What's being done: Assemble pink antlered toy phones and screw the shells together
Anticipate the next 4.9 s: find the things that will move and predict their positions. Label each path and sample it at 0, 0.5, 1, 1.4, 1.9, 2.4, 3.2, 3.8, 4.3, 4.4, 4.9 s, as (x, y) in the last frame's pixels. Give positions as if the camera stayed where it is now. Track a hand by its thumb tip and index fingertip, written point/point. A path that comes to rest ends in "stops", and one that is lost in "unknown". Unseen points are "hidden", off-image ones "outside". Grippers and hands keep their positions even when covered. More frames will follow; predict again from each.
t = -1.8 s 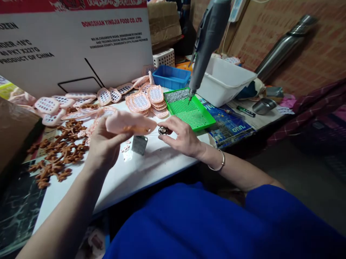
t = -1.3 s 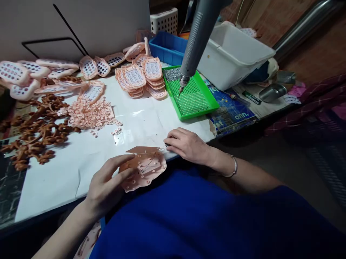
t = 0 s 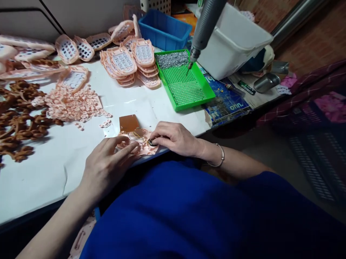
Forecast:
green and brown circuit board: (129, 124) (129, 124) (129, 124) (129, 124) (129, 124) (129, 124) (156, 122) (169, 132) (173, 138) (172, 138) (171, 136)
left hand: (136, 152)/(140, 146) (135, 153)/(143, 148) (134, 154)/(141, 147) (131, 157)/(137, 151) (161, 149)/(153, 135) (162, 152)/(152, 136) (158, 155)/(151, 137) (142, 149)/(147, 139) (145, 146)/(147, 144) (146, 146)/(147, 147) (147, 140)/(144, 148)
right hand: (151, 141)/(150, 143) (149, 142)/(152, 140) (151, 139)/(151, 143) (151, 141)/(149, 140) (135, 119)/(121, 124) (145, 117)/(129, 117) (160, 119)/(154, 112) (174, 129)/(170, 122) (176, 140)/(170, 130) (176, 140)/(171, 131) (175, 133)/(173, 128)

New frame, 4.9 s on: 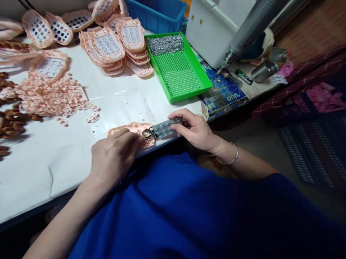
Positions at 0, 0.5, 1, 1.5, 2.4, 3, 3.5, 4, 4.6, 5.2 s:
green and brown circuit board: (165, 129) (166, 130) (163, 126) (145, 123) (136, 128) (136, 127) (135, 129) (135, 128) (135, 130) (134, 131)
left hand: (140, 134)/(137, 143) (138, 137)/(142, 141) (140, 148)/(144, 143) (136, 146)/(142, 144) (136, 147)/(140, 144) (136, 146)/(140, 143) (136, 146)/(140, 144) (136, 145)/(140, 143) (137, 146)/(140, 144) (127, 153)/(138, 146)
right hand: (170, 126)/(167, 121) (171, 127)/(168, 122) (167, 126)/(168, 116) (143, 113)/(129, 104) (129, 119)/(116, 120) (130, 119)/(115, 120) (128, 120)/(115, 122) (129, 119)/(115, 119) (128, 120)/(115, 122) (127, 126)/(115, 120)

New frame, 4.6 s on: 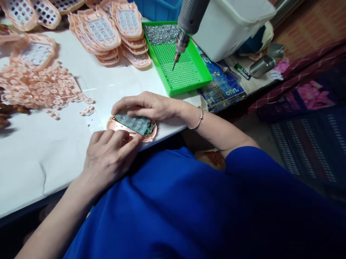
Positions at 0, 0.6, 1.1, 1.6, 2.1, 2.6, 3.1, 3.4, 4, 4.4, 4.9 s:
pink toy phone back shell: (131, 129) (132, 129) (131, 130) (129, 130) (128, 130) (128, 130) (132, 126) (144, 126) (154, 115) stops
green and brown circuit board: (134, 124) (133, 125) (135, 128) (132, 129) (132, 129) (132, 130) (132, 123) (141, 123) (151, 113) (150, 115) (153, 113)
gray electric screwdriver: (192, 16) (192, 16) (192, 16) (192, 16) (192, 16) (192, 16) (192, 16) (192, 16) outside outside outside
left hand: (135, 140)/(139, 138) (126, 148)/(138, 140) (124, 141)/(110, 106) (129, 141)/(107, 109) (132, 141)/(96, 105) (133, 143)/(97, 106) (141, 140)/(139, 127) (141, 134)/(141, 128) (149, 126)/(154, 117) (149, 128)/(153, 117) (151, 124)/(155, 117)
right hand: (126, 113)/(112, 115) (125, 120)/(112, 113) (121, 121)/(121, 113) (133, 133)/(127, 121) (134, 134)/(127, 121) (135, 135)/(125, 123) (135, 131)/(119, 115) (137, 110)/(124, 87) outside outside outside

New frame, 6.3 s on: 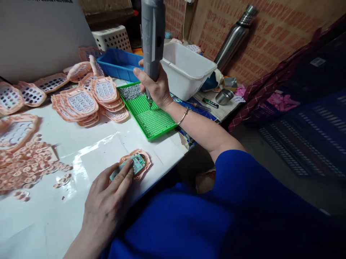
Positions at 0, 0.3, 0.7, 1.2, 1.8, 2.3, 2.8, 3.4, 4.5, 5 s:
pink toy phone back shell: (135, 165) (135, 165) (134, 166) (134, 165) (135, 165) (133, 165) (133, 167) (133, 167) (122, 183) (118, 188)
green and brown circuit board: (131, 165) (131, 166) (132, 166) (131, 166) (132, 166) (130, 165) (129, 168) (129, 167) (121, 182) (121, 181)
gray electric screwdriver: (153, 37) (152, 37) (156, 41) (133, 88) (127, 100) (128, 91) (141, 28) (148, 38) hidden (80, 143)
left hand: (127, 180)/(134, 169) (127, 180)/(135, 170) (127, 180)/(134, 171) (128, 180)/(137, 167) (128, 179)/(134, 170) (127, 180)/(135, 170) (124, 182)/(131, 171) (123, 182)/(131, 169) (126, 182)/(107, 162) (120, 183)/(115, 171)
right hand: (125, 61)/(140, 67) (129, 60)/(141, 68) (127, 53)/(136, 54) (95, 128)/(93, 128) (98, 133)/(120, 146) (84, 136)/(93, 112) (113, 62)/(128, 59) (124, 60)/(140, 71) unknown

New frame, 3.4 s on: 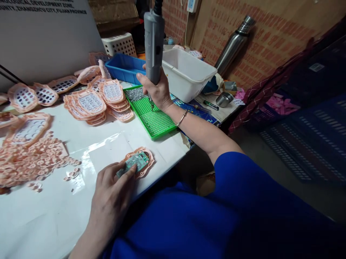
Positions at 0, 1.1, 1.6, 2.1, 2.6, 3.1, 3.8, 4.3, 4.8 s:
pink toy phone back shell: (137, 163) (127, 178) (123, 183) (128, 176) (100, 188) (100, 188) (100, 188) (110, 180) (110, 181)
green and brown circuit board: (134, 163) (127, 177) (127, 176) (128, 175) (97, 189) (97, 189) (97, 189) (108, 182) (108, 183)
gray electric screwdriver: (154, 47) hidden (97, 138) (116, 94) (136, 47) (158, 30) stops
brown plastic antler: hidden hidden hidden hidden hidden hidden (50, 189) (109, 144) (112, 161)
left hand: (128, 178)/(136, 164) (131, 176)/(114, 158) (126, 177)/(120, 167) (128, 176)/(110, 158) outside outside (33, 191)/(21, 171) (115, 181)/(107, 165) (113, 190)/(109, 173)

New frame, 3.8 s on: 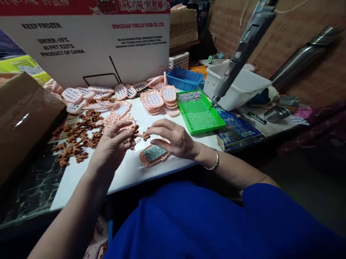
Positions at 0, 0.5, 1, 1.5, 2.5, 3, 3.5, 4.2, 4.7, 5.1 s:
pink toy phone back shell: (155, 153) (161, 150) (158, 153) (158, 153) (159, 153) (154, 127) hidden hidden (149, 127) (159, 132)
brown plastic antler: (144, 135) (168, 124) (163, 138) (165, 141) (166, 137) (149, 111) hidden hidden (138, 109) (146, 112)
brown plastic antler: (133, 130) hidden hidden hidden hidden hidden hidden hidden (131, 118) (139, 123)
pink keypad front shell: (153, 99) (153, 99) (153, 99) (153, 99) (153, 99) (153, 99) (151, 94) (143, 89) hidden hidden
left hand: (139, 133)/(131, 125) (166, 150)/(161, 140) (158, 159)/(159, 146) (159, 158)/(160, 147) (162, 161)/(157, 145) (153, 125)/(160, 120) (147, 120)/(157, 121) (135, 115)/(145, 116) (136, 127)/(154, 116) (145, 135)/(159, 120)
right hand: (152, 142)/(145, 135) (168, 135)/(171, 132) (165, 146)/(170, 144) (167, 147)/(172, 146) (162, 140)/(164, 134) (151, 142)/(153, 123) (149, 97)/(152, 85) (143, 98)/(146, 87) (149, 142)/(145, 114) (159, 148)/(154, 117)

